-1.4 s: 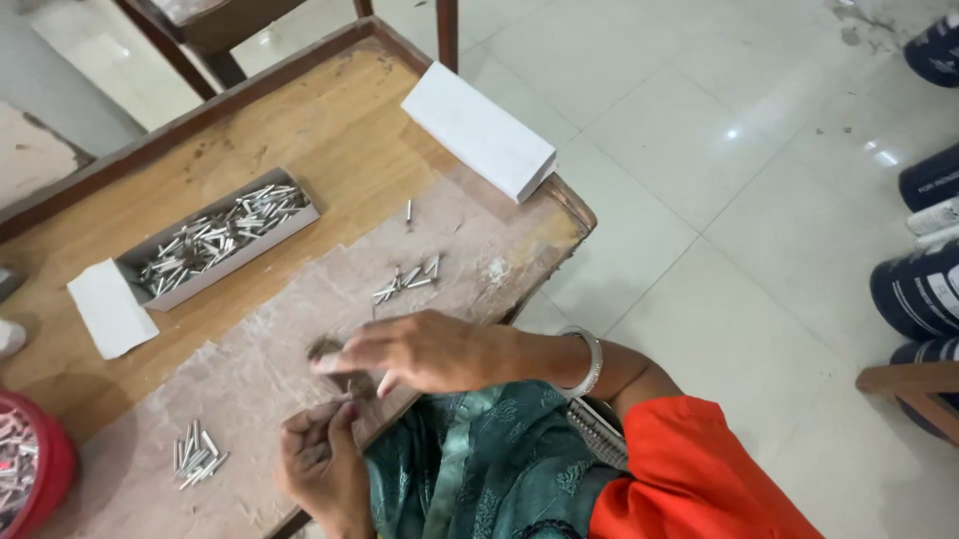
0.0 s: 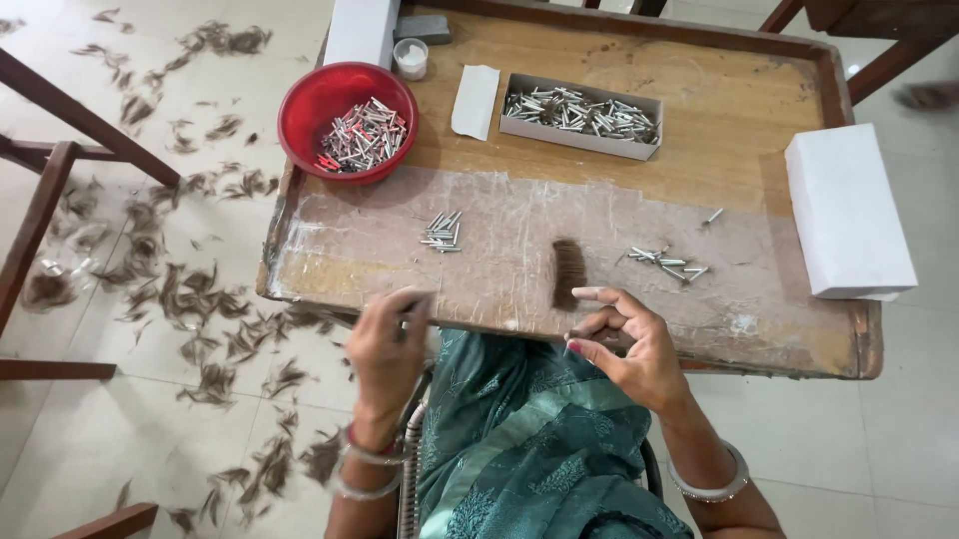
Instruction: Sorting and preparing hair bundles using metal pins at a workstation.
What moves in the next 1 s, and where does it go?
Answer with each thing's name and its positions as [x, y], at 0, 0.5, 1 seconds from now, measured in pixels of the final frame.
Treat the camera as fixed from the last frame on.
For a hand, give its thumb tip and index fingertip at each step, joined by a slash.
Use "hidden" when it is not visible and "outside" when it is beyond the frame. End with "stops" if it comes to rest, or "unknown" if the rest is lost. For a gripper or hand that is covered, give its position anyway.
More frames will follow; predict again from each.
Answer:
left hand: [427, 304]/[418, 294] [358, 340]/[349, 334] [561, 341]/[561, 329]
right hand: [572, 345]/[577, 293] [568, 333]/[586, 288] [586, 340]/[599, 302]

